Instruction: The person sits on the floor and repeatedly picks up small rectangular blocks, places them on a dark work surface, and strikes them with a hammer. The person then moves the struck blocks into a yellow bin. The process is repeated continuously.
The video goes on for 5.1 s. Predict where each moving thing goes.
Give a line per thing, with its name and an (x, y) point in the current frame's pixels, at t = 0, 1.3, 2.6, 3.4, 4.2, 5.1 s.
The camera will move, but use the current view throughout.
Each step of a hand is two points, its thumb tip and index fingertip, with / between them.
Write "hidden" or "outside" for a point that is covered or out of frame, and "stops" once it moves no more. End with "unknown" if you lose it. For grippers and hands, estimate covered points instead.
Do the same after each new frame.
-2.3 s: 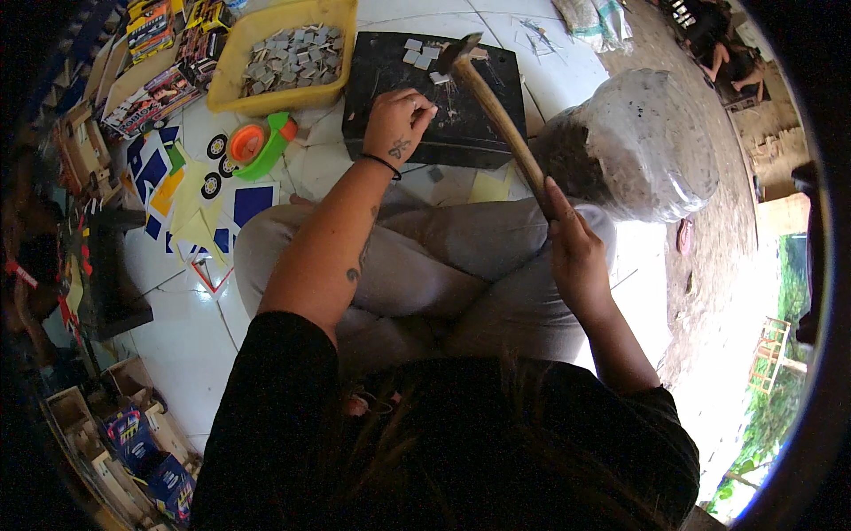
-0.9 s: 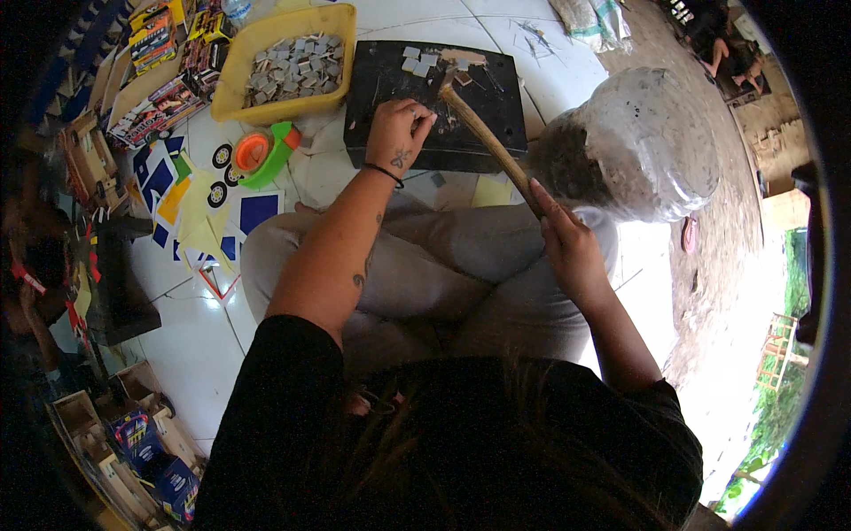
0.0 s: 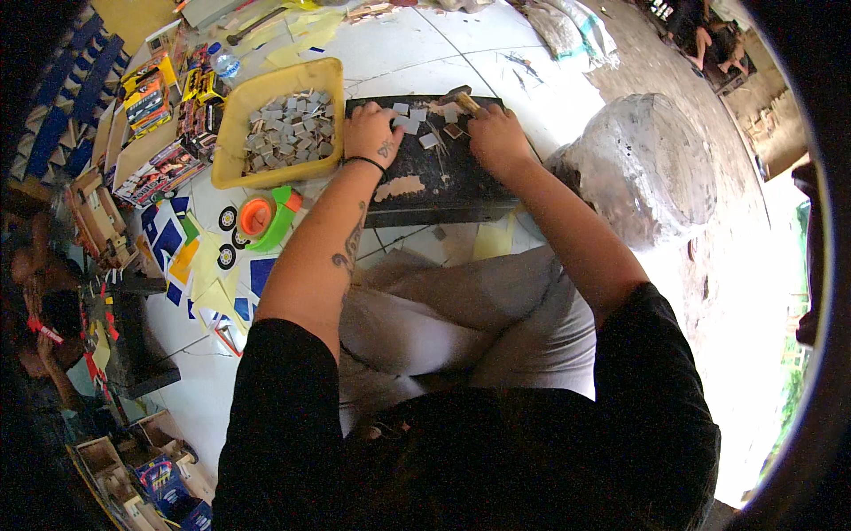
wooden-handled hammer: (468, 104) (468, 104) (514, 134) (491, 185) (503, 125) (504, 141)
small gray square block: (399, 121) (422, 175) (423, 173) (423, 174) hidden hidden
small gray square block: (400, 109) (400, 109) (400, 109) (400, 109) (400, 109) (389, 136)
left hand: (398, 128)/(390, 113) (425, 179)/(417, 174) (430, 168)/(423, 170) (430, 168)/(422, 171) (361, 139)/(358, 138) (394, 143)/(388, 132)
right hand: (478, 141)/(479, 135) (429, 164)/(435, 159) (558, 221)/(556, 188) (552, 284)/(552, 243) (534, 171)/(531, 145) (469, 123)/(476, 120)

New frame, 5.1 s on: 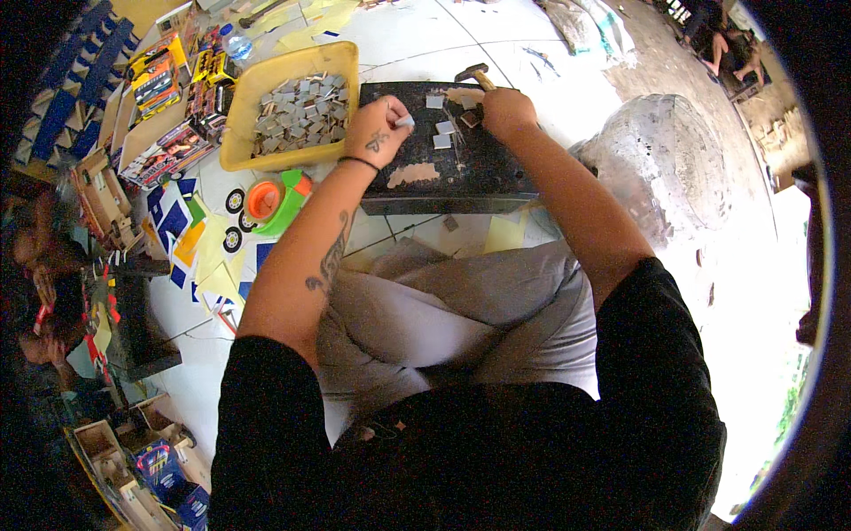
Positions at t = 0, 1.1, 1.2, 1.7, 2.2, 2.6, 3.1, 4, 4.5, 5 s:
wooden-handled hammer: (487, 85) (487, 85) (487, 85) (487, 85) (487, 85) (527, 125) (497, 183) (495, 189) (492, 188) (518, 132)
small gray square block: (404, 122) (432, 160) (431, 160) (431, 160) (428, 159) (430, 160) (429, 159) (430, 162) (430, 162) hidden
left hand: (409, 129)/(403, 118) (435, 166)/(424, 156) (435, 166)/(424, 155) (436, 167)/(422, 153) (438, 158)/(428, 149) (439, 154)/(430, 156) (437, 154)/(430, 156) (436, 155)/(430, 156) (436, 155)/(429, 154) (309, 103)/(295, 95)
right hand: (485, 113)/(492, 111) (444, 141)/(447, 137) (445, 142)/(447, 138) (441, 148)/(440, 143) (439, 146)/(442, 137) (540, 161)/(539, 130) (554, 277)/(552, 232) (558, 275)/(554, 228) (558, 261)/(554, 218) (537, 166)/(543, 146)

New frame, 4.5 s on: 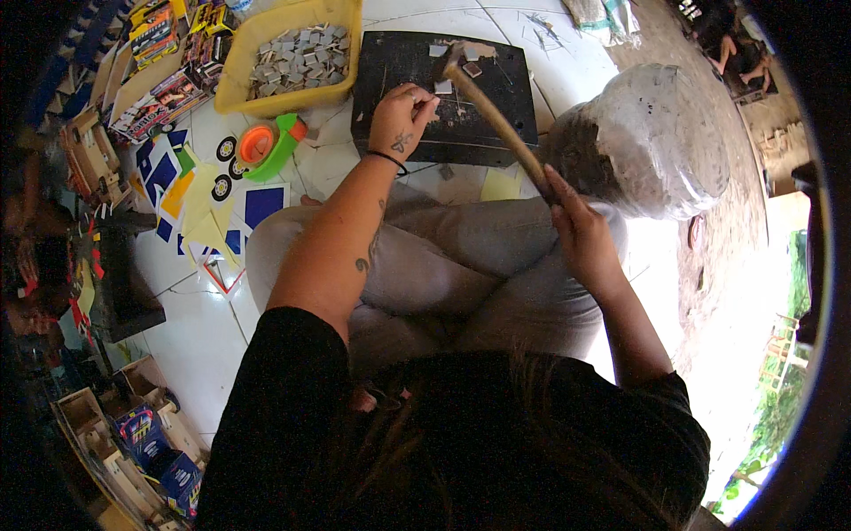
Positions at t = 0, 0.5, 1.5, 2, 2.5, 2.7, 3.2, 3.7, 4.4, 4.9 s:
wooden-handled hammer: (497, 122) (523, 77) (508, 74) (508, 74) (508, 74) (508, 74) (522, 90) (519, 112) (513, 107) (511, 116)
small gray square block: (437, 50) (437, 50) (432, 98) (440, 104) stops
left hand: (436, 101)/(430, 100) (310, 48)/(296, 41) (432, 103)/(428, 93) (439, 113)/(433, 102) (440, 111)/(435, 102) (439, 110)/(434, 101) (447, 102)/(440, 101) stops
right hand: (557, 209)/(555, 166) (537, 121)/(544, 102) (466, 84)/(465, 79) (452, 93)/(453, 88) (453, 94)/(453, 87) (449, 97)/(449, 89) (538, 119)/(546, 83) (573, 202)/(571, 168) (571, 217)/(571, 178) (569, 214)/(568, 175)

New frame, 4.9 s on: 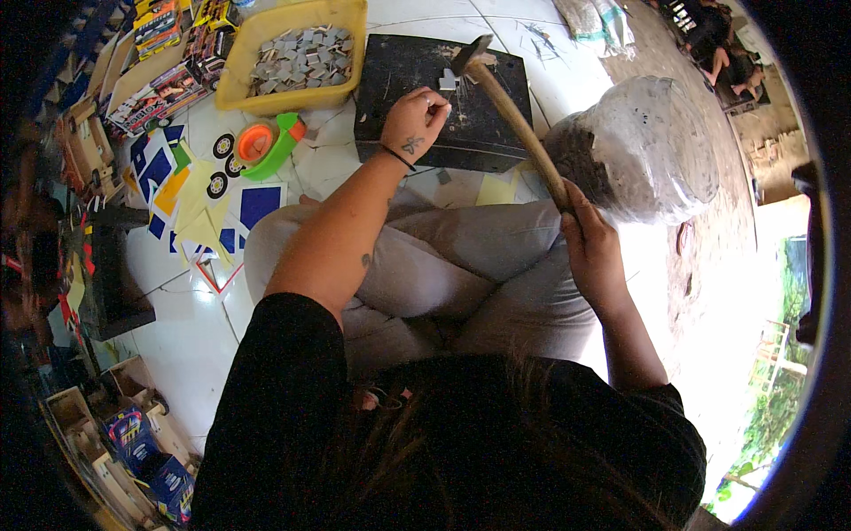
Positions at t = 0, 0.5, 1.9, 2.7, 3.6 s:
wooden-handled hammer: (516, 122) (522, 121) (517, 84) stops
small gray square block: (447, 84) (447, 84) (447, 84) (423, 103) (436, 107)
left hand: (448, 105)/(443, 107) (454, 108)/(446, 109) (308, 59)/(300, 51) (423, 115)/(420, 98) (438, 111)/(432, 104)
right hand: (566, 217)/(565, 180) (566, 223)/(568, 185) (532, 123)/(540, 106) (482, 75)/(484, 75) (473, 89)/(475, 83)

